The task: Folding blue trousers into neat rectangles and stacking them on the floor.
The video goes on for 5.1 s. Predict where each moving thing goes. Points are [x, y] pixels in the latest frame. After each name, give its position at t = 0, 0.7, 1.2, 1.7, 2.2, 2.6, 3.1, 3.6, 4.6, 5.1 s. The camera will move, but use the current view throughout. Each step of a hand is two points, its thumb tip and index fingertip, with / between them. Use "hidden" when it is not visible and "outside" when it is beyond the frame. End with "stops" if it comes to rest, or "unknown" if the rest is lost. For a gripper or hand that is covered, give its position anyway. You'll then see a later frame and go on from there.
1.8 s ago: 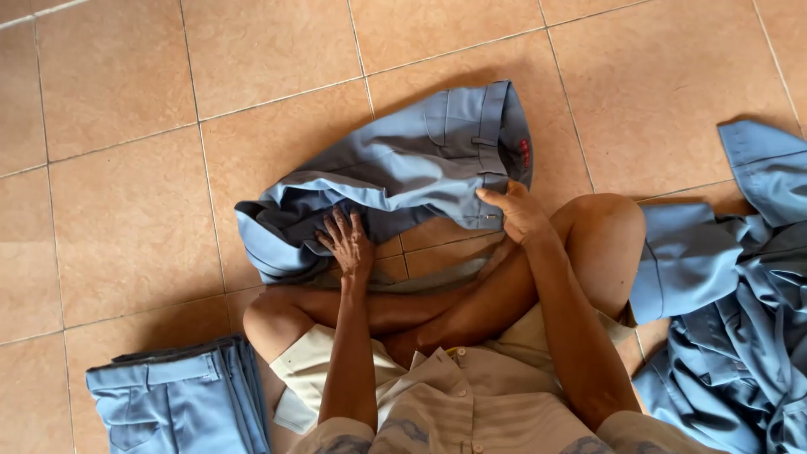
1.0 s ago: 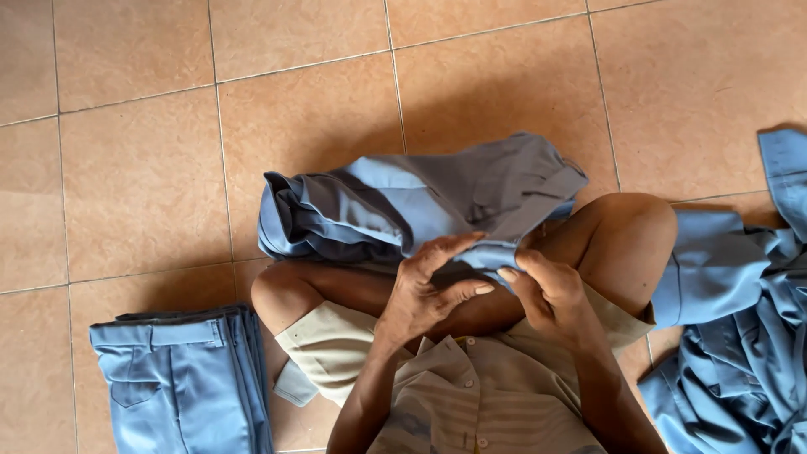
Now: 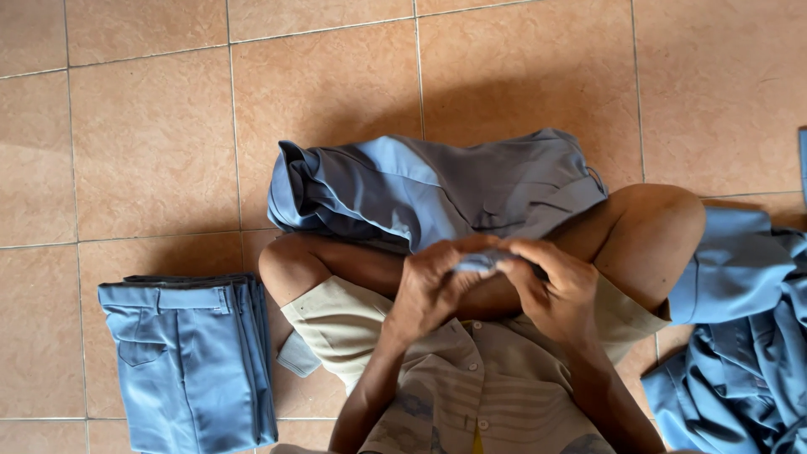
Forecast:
blue trousers: [435, 195] [400, 121] [421, 191] [429, 197] [417, 216] [414, 191] outside [465, 129] [481, 133] [450, 132]
left hand: [492, 265]/[495, 241] [341, 81]/[335, 68] [517, 210]/[524, 194] [504, 231]/[517, 203] [497, 241]/[499, 214] [552, 171]/[545, 131] outside [268, 198]/[256, 210] [271, 198]/[257, 206] [226, 160]/[203, 174]
right hand: [501, 260]/[506, 247] [488, 195]/[506, 156] [521, 247]/[531, 219] [526, 259]/[518, 261] [513, 227]/[526, 204] [419, 216]/[450, 215] [706, 30]/outside [560, 176]/[552, 164] [674, 124]/[705, 134] [503, 179]/[494, 163]

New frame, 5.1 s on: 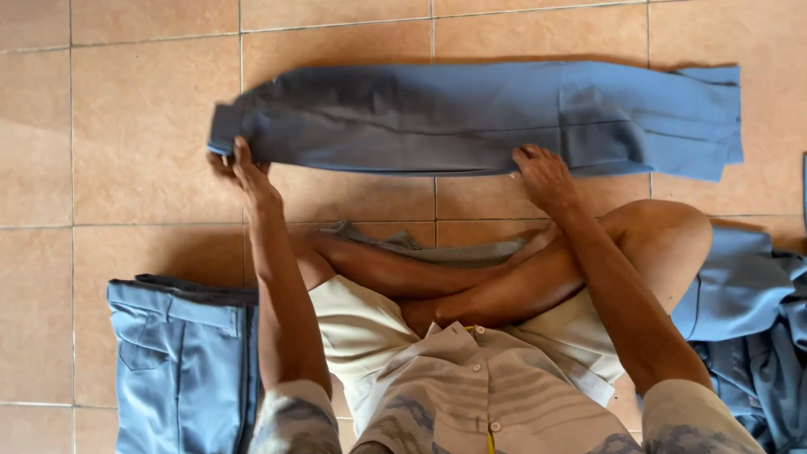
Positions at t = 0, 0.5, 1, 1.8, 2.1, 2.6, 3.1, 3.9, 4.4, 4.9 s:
blue trousers: [473, 120] [469, 118] [465, 120] [444, 126] [401, 145] [363, 153] [373, 153] stops
left hand: [235, 134]/[209, 147] [333, 171]/[331, 156] [359, 184]/[360, 187] [350, 181]/[336, 145] [307, 203]/[290, 170] [403, 217]/[413, 191] [437, 201]/[439, 196] [370, 159]/[326, 144] [443, 167]/[399, 139] [476, 195]/[436, 152]
right hand: [522, 173]/[515, 155] [520, 173]/[521, 170] [515, 176]/[519, 180] [514, 187]/[515, 162] [590, 149]/[589, 147] [592, 150]/[602, 150] [606, 143]/[612, 144] [621, 161]/[627, 161] [612, 159]/[619, 162] [569, 136]/[595, 114]

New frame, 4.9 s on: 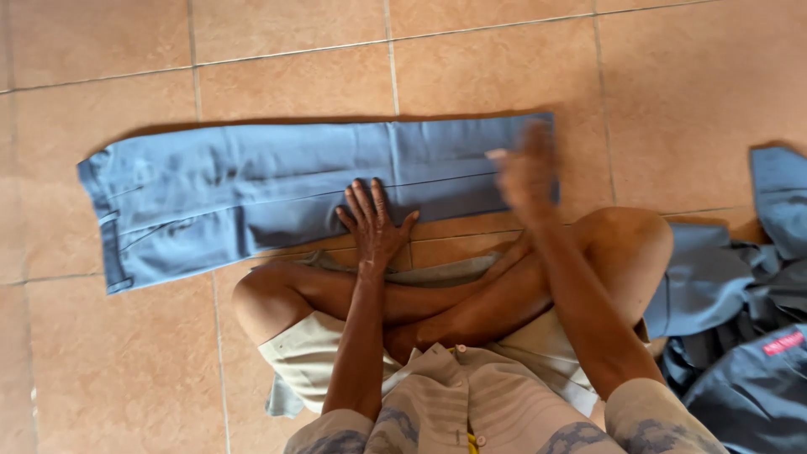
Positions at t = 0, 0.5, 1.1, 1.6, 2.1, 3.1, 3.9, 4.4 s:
blue trousers: [315, 187] [313, 184] [321, 173] [319, 173] [319, 180] [322, 178] [331, 177] [330, 184]
left hand: [421, 216]/[375, 179] [417, 212]/[372, 178] [404, 214]/[365, 183] [378, 204]/[337, 190] [382, 212]/[329, 194] [402, 216]/[358, 186] [460, 208]/[432, 177] [434, 172]/[431, 161]
right hand: [503, 150]/[522, 129] [516, 178]/[525, 136] [537, 157]/[558, 152] [550, 162]/[559, 161] [545, 169]/[557, 170] [543, 183]/[559, 171] [564, 153]/[570, 144] [506, 117]/[515, 111]

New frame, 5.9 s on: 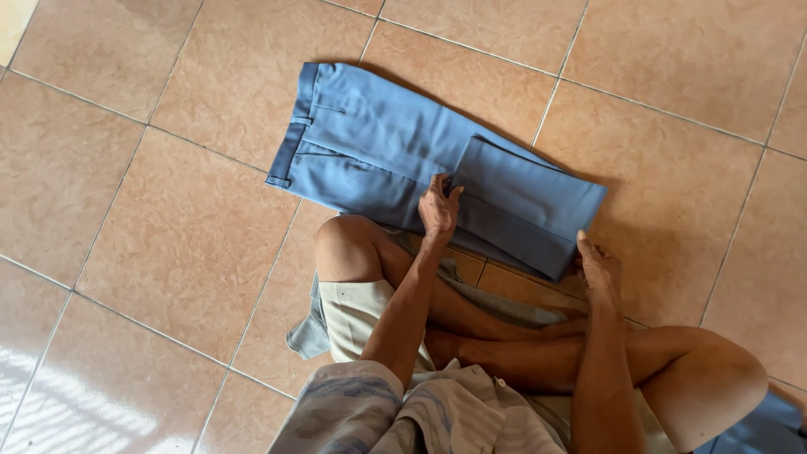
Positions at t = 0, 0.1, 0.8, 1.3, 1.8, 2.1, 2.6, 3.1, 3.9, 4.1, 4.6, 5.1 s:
blue trousers: [422, 158] [424, 156] [435, 158] [421, 158] [427, 160] [475, 166] [483, 174] [488, 174] [615, 188] [578, 205] [589, 203] [591, 233]
left hand: [462, 187]/[448, 178] [462, 187]/[448, 179] [463, 194]/[461, 171] [450, 188]/[432, 186] [443, 191]/[437, 196] [489, 202]/[483, 206] [455, 202]/[452, 198] [365, 168]/[340, 197] [627, 257]/[635, 240] [596, 247]/[594, 233] [518, 214]/[502, 219] [555, 309]/[530, 305]
right hand: [576, 231]/[593, 246] [575, 231]/[594, 246] [571, 211]/[618, 200] [590, 228]/[592, 231] [579, 227]/[587, 238] [636, 230]/[660, 242] [571, 216]/[611, 203] [501, 209]/[523, 184] [728, 232]/[662, 211] [667, 238]/[667, 244] [666, 231]/[680, 232] [683, 202]/[713, 188]

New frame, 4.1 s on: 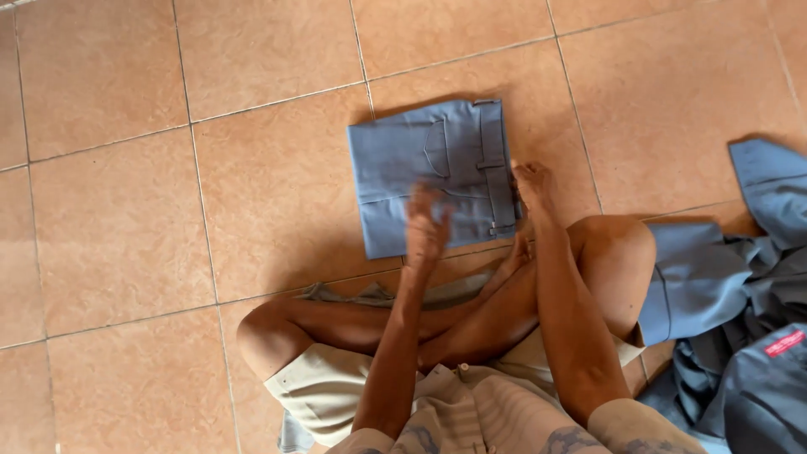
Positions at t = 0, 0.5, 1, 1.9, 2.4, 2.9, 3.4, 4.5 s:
blue trousers: [431, 177] [429, 174] [440, 200] [434, 181] [418, 177] [401, 180] [405, 196] [418, 182]
left hand: [448, 210]/[439, 200] [380, 217]/[374, 228] [448, 281]/[436, 287] [363, 241]/[350, 243] [360, 227]/[341, 239] [324, 203]/[302, 197] [357, 191]/[331, 176] [372, 223]/[358, 217]
right hand: [510, 163]/[518, 167] [500, 161]/[513, 155] [493, 132]/[505, 108] [471, 260]/[500, 240] [477, 178]/[493, 180] [473, 185]/[492, 187] [370, 193]/[364, 157] [480, 170]/[489, 165]

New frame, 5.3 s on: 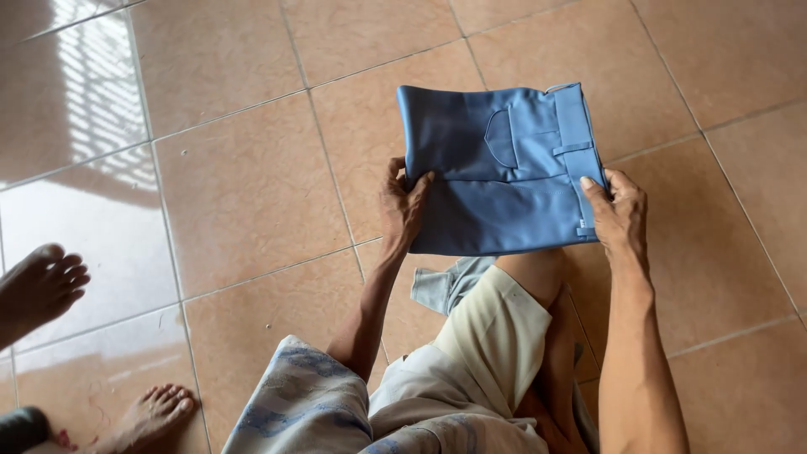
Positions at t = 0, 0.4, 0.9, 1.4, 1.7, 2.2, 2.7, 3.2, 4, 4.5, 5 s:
blue trousers: [501, 170] [410, 140] [565, 228] stops
blue trousers with red label: hidden hidden hidden hidden hidden outside outside outside outside outside [717, 387]
left hand: [433, 173]/[418, 161] [349, 172]/[329, 167] [448, 192]/[438, 183] [607, 371]/[614, 358] [641, 442]/[646, 435] outside outside outside outside outside outside
right hand: [587, 179]/[591, 173] [508, 136]/[513, 130] [562, 205]/[564, 192] [637, 451]/[649, 441] outside outside outside outside outside outside [613, 359]/[642, 366]

